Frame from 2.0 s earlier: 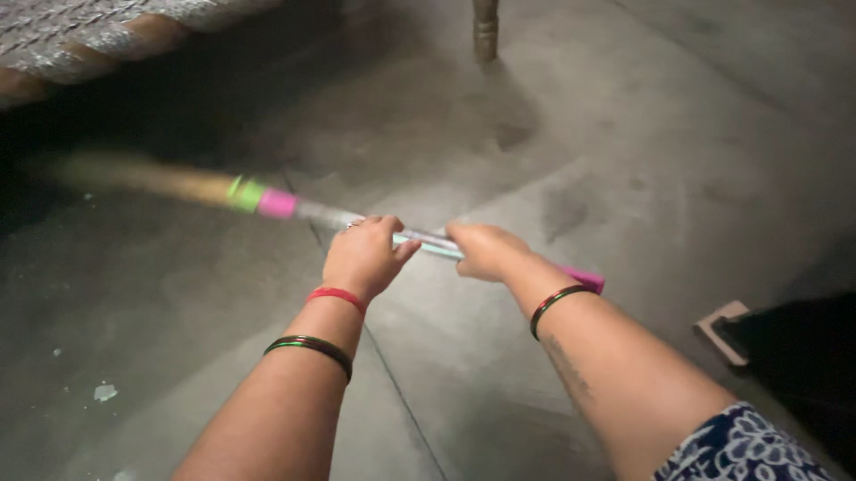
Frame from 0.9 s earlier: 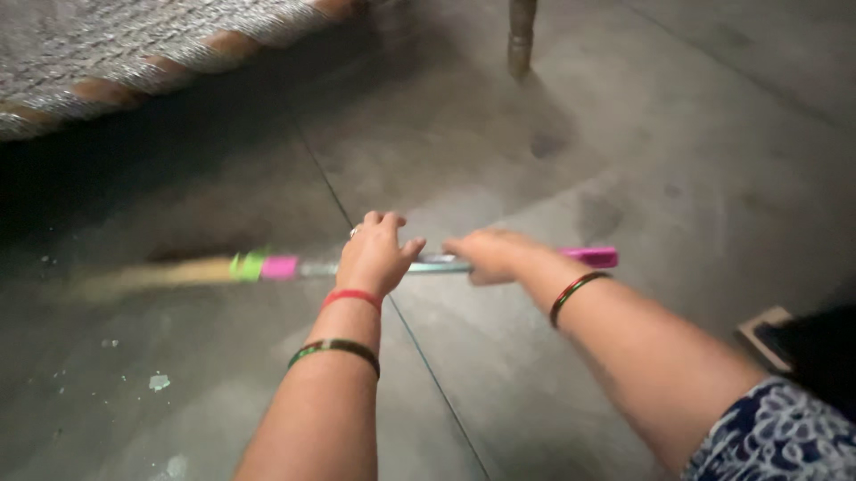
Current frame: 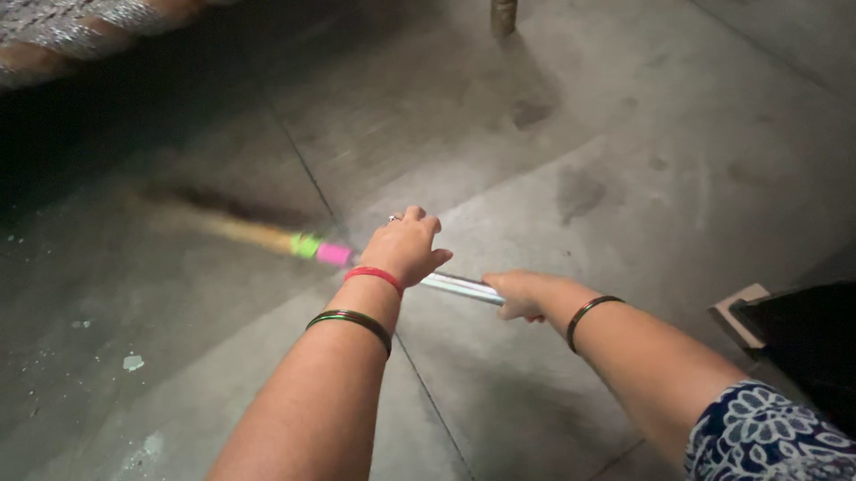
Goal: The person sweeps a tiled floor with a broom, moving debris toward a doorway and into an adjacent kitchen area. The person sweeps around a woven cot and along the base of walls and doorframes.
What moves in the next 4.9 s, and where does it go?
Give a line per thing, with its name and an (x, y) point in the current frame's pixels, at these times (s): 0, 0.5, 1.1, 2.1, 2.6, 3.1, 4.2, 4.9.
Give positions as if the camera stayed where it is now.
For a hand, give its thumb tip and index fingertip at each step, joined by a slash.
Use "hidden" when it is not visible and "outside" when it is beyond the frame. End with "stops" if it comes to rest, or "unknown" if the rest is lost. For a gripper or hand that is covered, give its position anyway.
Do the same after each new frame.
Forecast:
grass broom with steel and pink handle: (358, 261) (332, 180) (274, 194) (223, 191) (172, 204) (240, 139) (166, 156) (82, 282)
left hand: (447, 255)/(434, 230) (414, 217)/(396, 205) (328, 227)/(316, 229) (245, 224)/(247, 238) (250, 224)/(255, 235) (188, 239)/(224, 241) (153, 252)/(190, 254) (161, 269)/(183, 278)
right hand: (505, 312)/(489, 294) (451, 246)/(450, 228) (359, 246)/(339, 210) (320, 235)/(295, 204) (320, 240)/(287, 202) (274, 227)/(280, 170) (221, 243)/(233, 217) (255, 259)/(203, 240)

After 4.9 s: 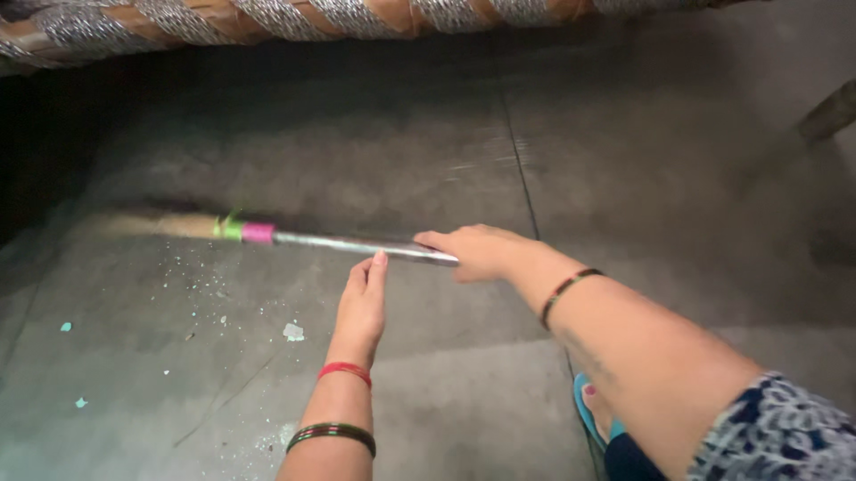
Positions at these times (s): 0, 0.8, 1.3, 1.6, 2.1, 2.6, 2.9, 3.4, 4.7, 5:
grass broom with steel and pink handle: (310, 240) (443, 179) (333, 226) (329, 199) (241, 136) (165, 173) (131, 237) outside (77, 284) (189, 343)
left hand: (380, 254)/(376, 261) (355, 262)/(367, 290) (254, 326)/(252, 337) (257, 316)/(256, 317) (258, 249)/(259, 259) (221, 239)/(232, 254) (150, 280)/(156, 297) unknown
right hand: (461, 274)/(416, 236) (376, 251)/(413, 237) (284, 277)/(300, 271) (293, 266)/(325, 245) (269, 202)/(279, 181) (252, 219)/(248, 192) (255, 281)/(245, 256) (18, 457)/(54, 461) (320, 313)/(304, 232) outside/(351, 413)

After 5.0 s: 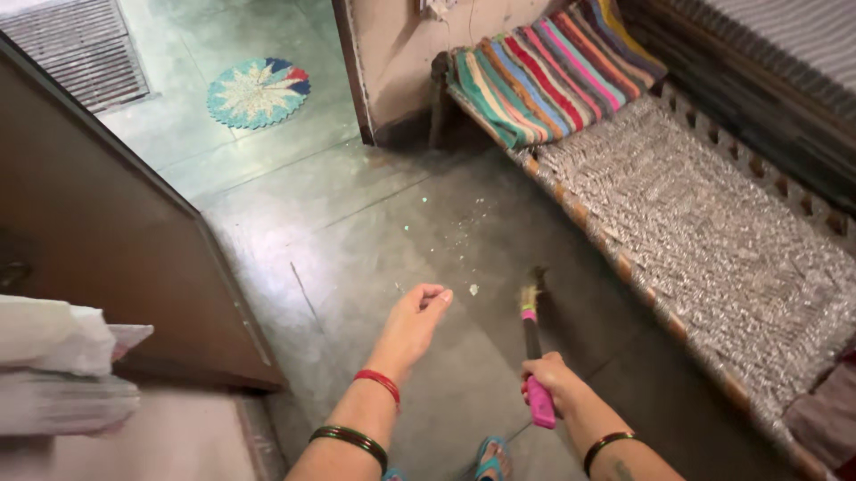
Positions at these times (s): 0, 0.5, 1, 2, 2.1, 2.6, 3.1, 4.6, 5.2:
grass broom with steel and pink handle: (531, 334) (498, 349) (451, 347) (451, 310) (457, 303) (465, 274) (554, 264) (495, 241) (479, 264)
left hand: (448, 293)/(444, 292) (391, 311)/(396, 308) (387, 308)/(392, 310) (354, 268)/(364, 268) (354, 264)/(364, 264) (417, 228)/(417, 231) (465, 199)/(455, 207) (438, 193)/(428, 201) (411, 189)/(400, 198)
right hand: (520, 372)/(530, 366) (473, 375)/(481, 373) (444, 388)/(451, 388) (517, 379)/(495, 339) (529, 368)/(521, 344) (554, 306)/(547, 293) (615, 243)/(612, 229) (545, 244)/(546, 232) (541, 255)/(533, 244)

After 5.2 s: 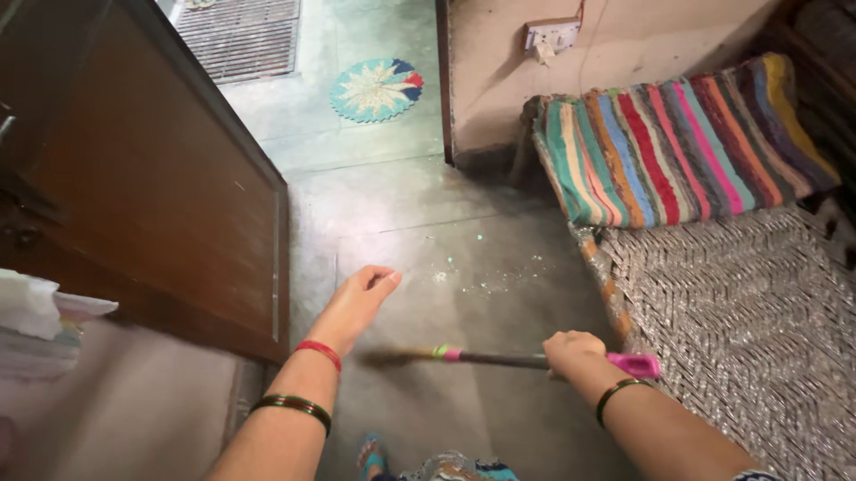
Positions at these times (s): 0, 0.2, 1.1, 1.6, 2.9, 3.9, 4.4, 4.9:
grass broom with steel and pink handle: (481, 358) (475, 320) (373, 309) (339, 280) (458, 293) (473, 309) (476, 333) (403, 344)
left hand: (396, 275)/(393, 275) (375, 268)/(377, 271) (292, 198)/(303, 204) (258, 204)/(268, 210) (375, 199)/(382, 206) (439, 175)/(446, 182) (427, 186)/(436, 197) (393, 193)/(403, 205)
right hand: (553, 379)/(553, 360) (533, 362)/(541, 344) (443, 333)/(452, 313) (382, 317)/(391, 307) (510, 337)/(522, 325) (527, 353)/(542, 334) (461, 404)/(492, 419) (381, 414)/(393, 419)

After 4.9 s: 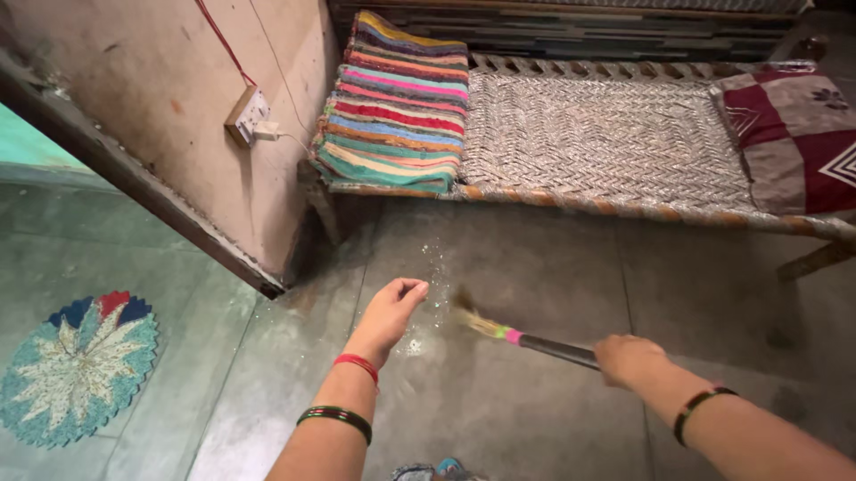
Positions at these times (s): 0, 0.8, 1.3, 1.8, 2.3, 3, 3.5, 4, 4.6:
grass broom with steel and pink handle: (538, 345) (495, 365) (541, 379) (522, 338) (474, 396) (488, 375) (546, 295) (503, 321) (519, 338)
left hand: (422, 287)/(424, 288) (448, 279)/(445, 280) (452, 281)/(450, 281) (447, 277)/(445, 279) (450, 280)/(445, 280) (434, 281)/(430, 281) (418, 276)/(416, 277) (417, 266)/(414, 268) (448, 261)/(445, 263)
right hand: (617, 368)/(613, 363) (569, 397)/(576, 384) (626, 403)/(630, 390) (610, 371)/(603, 357) (559, 419)/(560, 406) (568, 400)/(569, 388) (605, 333)/(620, 331) (578, 344)/(580, 334) (602, 350)/(608, 343)

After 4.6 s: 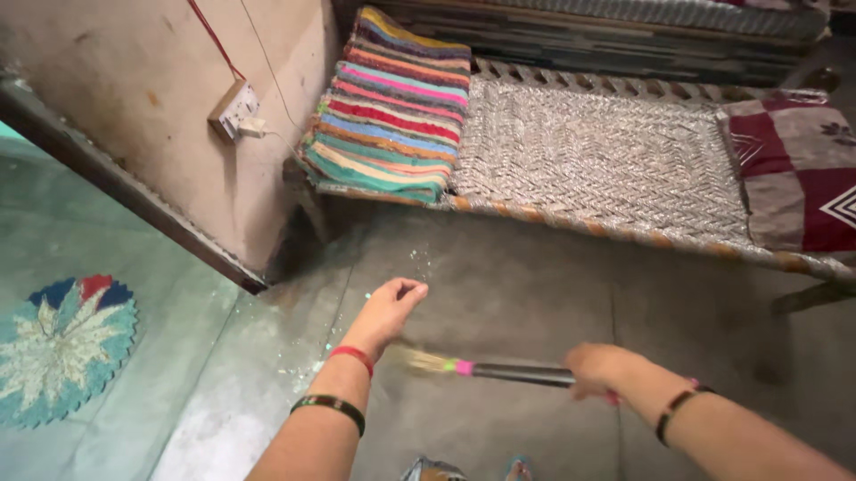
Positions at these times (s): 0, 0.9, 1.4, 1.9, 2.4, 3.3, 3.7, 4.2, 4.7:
grass broom with steel and pink handle: (495, 371) (523, 362) (557, 287) (513, 309) (522, 301) (509, 275) (472, 278) (452, 268) (434, 227)
left hand: (424, 290)/(423, 289) (497, 271)/(491, 274) (474, 274)/(465, 275) (477, 271)/(469, 273) (449, 302)/(441, 304) (419, 280)/(414, 283) (407, 253)/(406, 257) (355, 247)/(356, 251) (364, 229)/(362, 234)
right hand: (578, 395)/(586, 388) (609, 371)/(616, 361) (582, 336)/(585, 333) (579, 335)/(566, 320) (559, 335)/(548, 320) (545, 304)/(538, 285) (525, 298)/(516, 278) (495, 289)/(492, 271) (433, 257)/(440, 259)

